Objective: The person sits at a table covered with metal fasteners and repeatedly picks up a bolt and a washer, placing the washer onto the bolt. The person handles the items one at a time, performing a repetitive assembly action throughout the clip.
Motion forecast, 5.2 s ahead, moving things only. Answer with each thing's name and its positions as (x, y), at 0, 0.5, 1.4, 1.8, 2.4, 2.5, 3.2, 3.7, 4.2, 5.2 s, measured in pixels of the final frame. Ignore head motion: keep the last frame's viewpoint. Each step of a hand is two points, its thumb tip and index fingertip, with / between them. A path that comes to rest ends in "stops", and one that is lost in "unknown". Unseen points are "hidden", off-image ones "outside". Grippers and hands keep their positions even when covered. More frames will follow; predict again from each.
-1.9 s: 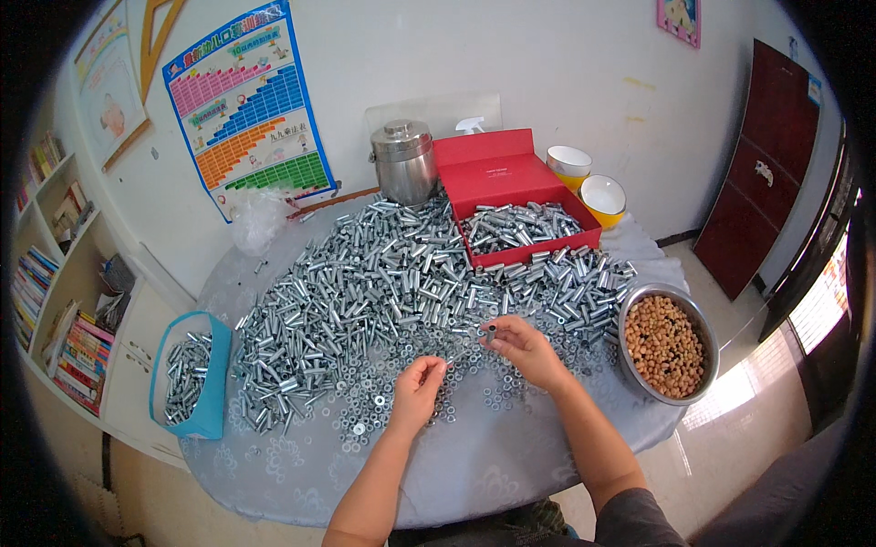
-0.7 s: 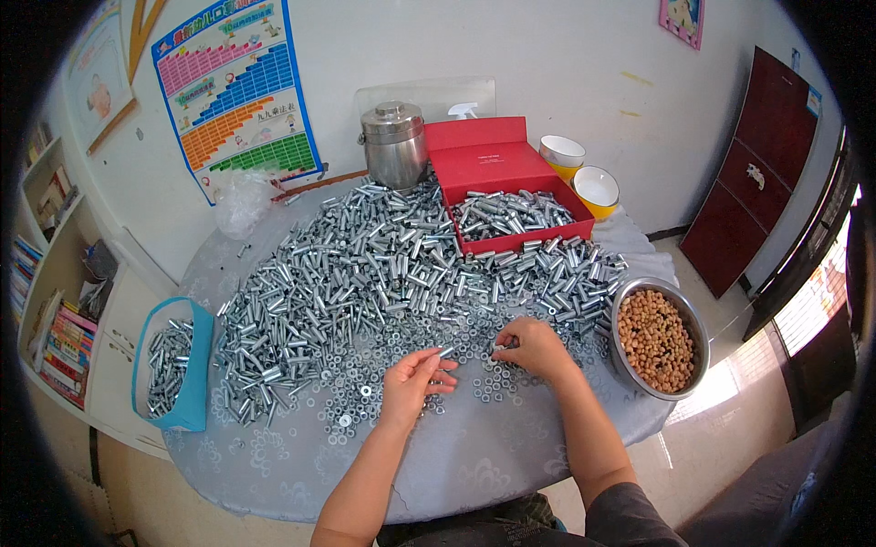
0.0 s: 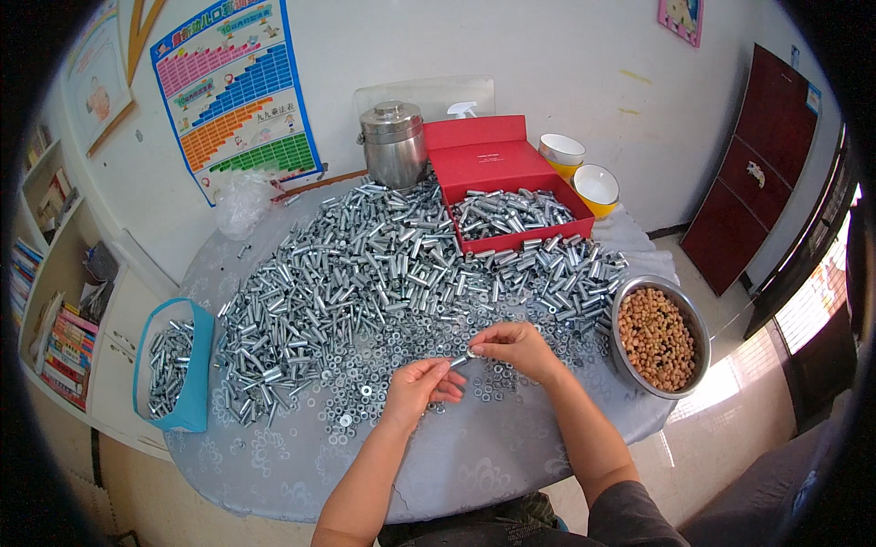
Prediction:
silver bolt: (457, 362) (451, 356) (441, 355) (442, 355) (445, 358) (448, 359) (452, 361) (446, 359) (448, 359) (453, 363)
small metal washer: hidden hidden hidden hidden (477, 338) (472, 341) (463, 353) hidden hidden hidden
right hand: (478, 348)/(473, 345) (472, 360)/(470, 351) (496, 365)/(491, 360) (493, 375)/(491, 371) (481, 347)/(483, 343) (477, 344)/(478, 341) (469, 357)/(466, 350) (489, 384)/(481, 377) (482, 362)/(482, 353) (475, 358)/(465, 346)

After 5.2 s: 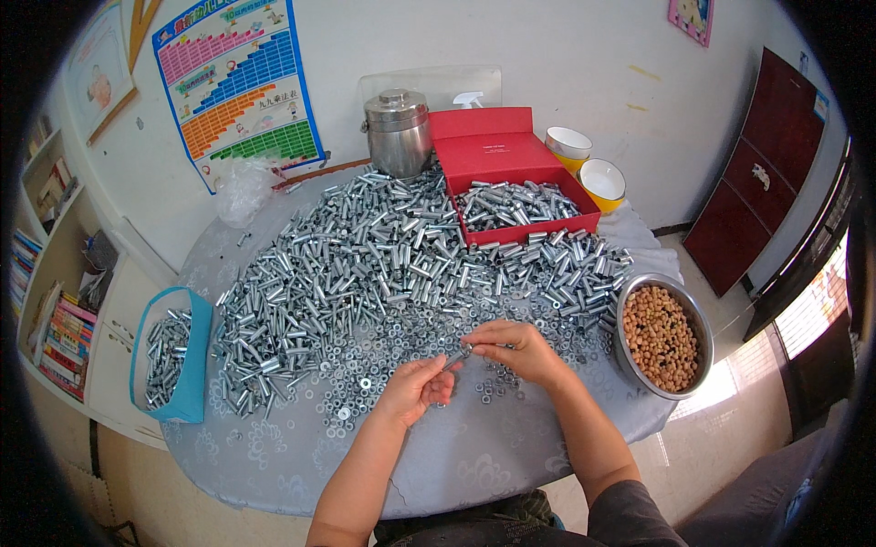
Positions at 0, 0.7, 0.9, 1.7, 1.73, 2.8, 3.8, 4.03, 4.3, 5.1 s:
silver bolt: hidden hidden hidden hidden hidden (429, 339) (430, 341) (432, 342) (451, 347) (450, 351)
silver metal sleeve: hidden hidden hidden hidden hidden hidden (541, 274) (525, 280) (472, 321) (467, 349)
left hand: (439, 356)/(456, 366) (447, 358)/(456, 369) (434, 352)/(447, 364) (433, 348)/(445, 361) (433, 348)/(445, 360) (422, 344)/(427, 334) (422, 346)/(429, 338) (425, 347)/(430, 339) (451, 357)/(448, 345) (440, 355)/(447, 347)
right hand: (477, 353)/(467, 339) (478, 339)/(485, 347) (481, 341)/(472, 340) (480, 337)/(472, 342) (481, 338)/(472, 343) (544, 258)/(543, 248) (544, 278)/(551, 272) (525, 286)/(534, 278) (474, 331)/(481, 320) (473, 355)/(467, 341)

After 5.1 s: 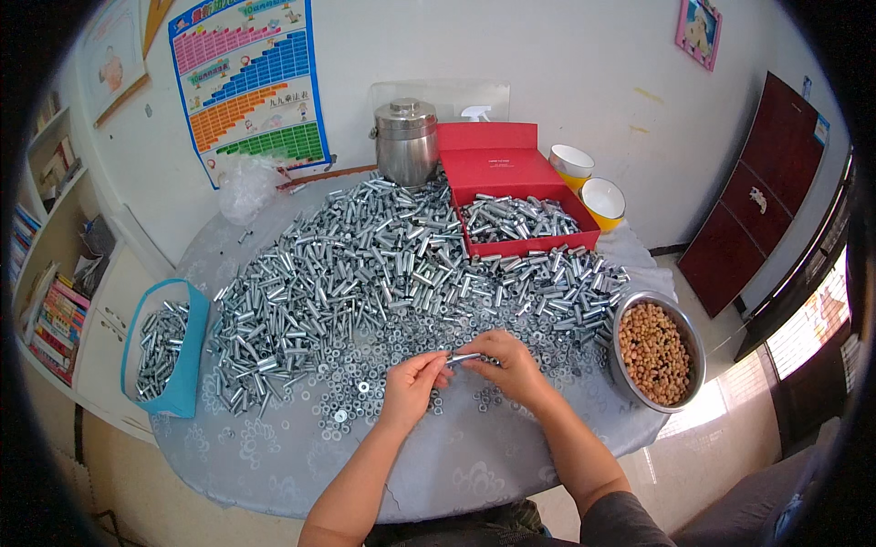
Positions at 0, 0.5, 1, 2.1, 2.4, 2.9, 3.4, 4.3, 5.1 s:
silver bolt: (449, 358) (447, 351) hidden (455, 362) (431, 344) (429, 345) (422, 342) (429, 342) (435, 346)
right hand: (472, 364)/(467, 350) (509, 334)/(511, 322) (501, 356)/(507, 349) (475, 361)/(470, 348) (501, 341)/(500, 324) (441, 406)/(441, 360) (437, 395)/(436, 352) (478, 374)/(476, 365) (498, 361)/(495, 351)

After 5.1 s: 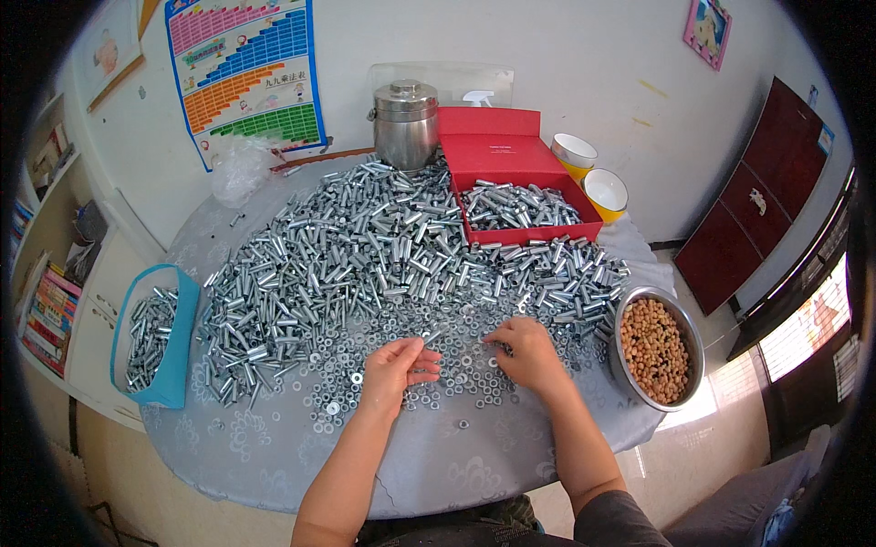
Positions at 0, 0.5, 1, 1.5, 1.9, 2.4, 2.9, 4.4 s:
silver bolt: (431, 336) (436, 342) (444, 349) (452, 353) (434, 342) (443, 348) (458, 357) (522, 244)
small hex nut: (463, 424) (463, 424) (463, 424) (463, 424) (463, 424) (474, 333) (473, 355) hidden
left hand: (417, 341)/(425, 343) (423, 346)/(430, 347) (429, 350)/(437, 354) (436, 354)/(444, 359) (418, 344)/(428, 348) (427, 350)/(436, 356) (439, 357)/(448, 359) (415, 338)/(423, 332)
right hand: (495, 353)/(492, 342) (486, 356)/(486, 350) (479, 344)/(476, 342) (471, 353)/(467, 343) (473, 429)/(464, 413) (478, 352)/(474, 335) (479, 346)/(478, 356) (534, 246)/(527, 249)

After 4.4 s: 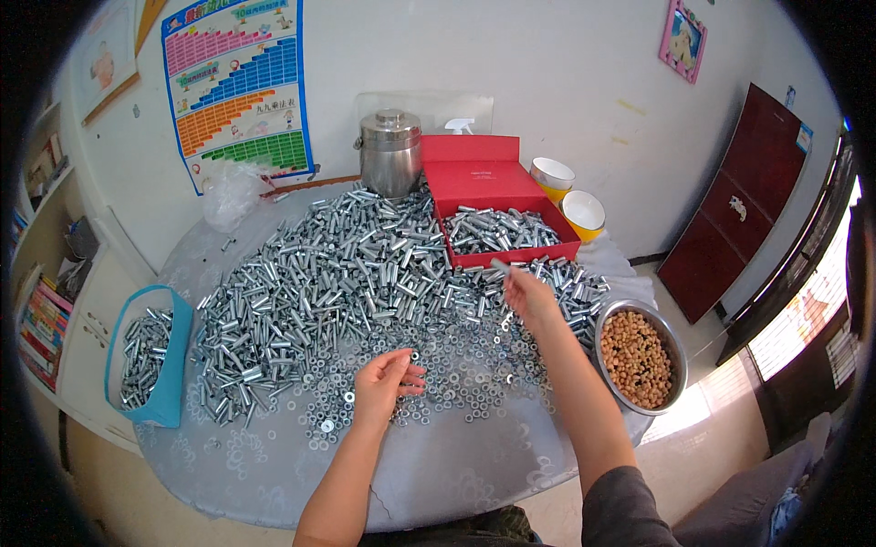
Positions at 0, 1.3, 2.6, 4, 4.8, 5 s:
silver metal sleeve: hidden (483, 342) (454, 358) hidden hidden hidden
small metal washer: hidden hidden hidden (440, 385) (444, 363) hidden
left hand: (402, 358)/(409, 353) (353, 338)/(358, 333) (405, 357)/(407, 352) (407, 360)/(411, 356) (410, 367)/(417, 367) (407, 365)/(413, 365)
right hand: (513, 268)/(506, 271) (478, 345)/(482, 340) (457, 363)/(461, 354) (442, 387)/(447, 380) (448, 371)/(448, 360) (454, 382)/(454, 375)

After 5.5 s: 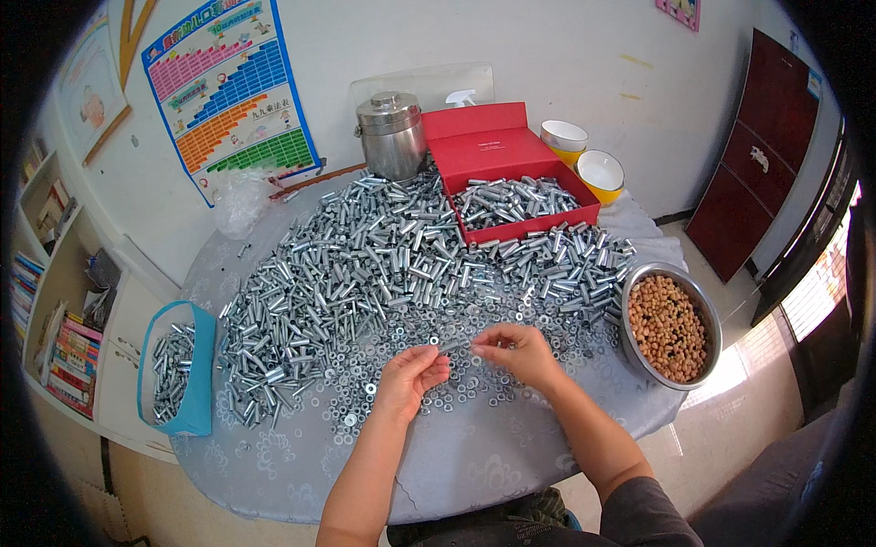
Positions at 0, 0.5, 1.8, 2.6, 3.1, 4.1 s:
silver bolt: (448, 349) (457, 352) hidden (454, 349) (456, 347) (477, 330)
right hand: (479, 352)/(478, 347) (477, 349)/(473, 342) (484, 351)/(486, 336) (482, 348)/(481, 353) (487, 339)/(482, 347) (491, 328)/(490, 331)

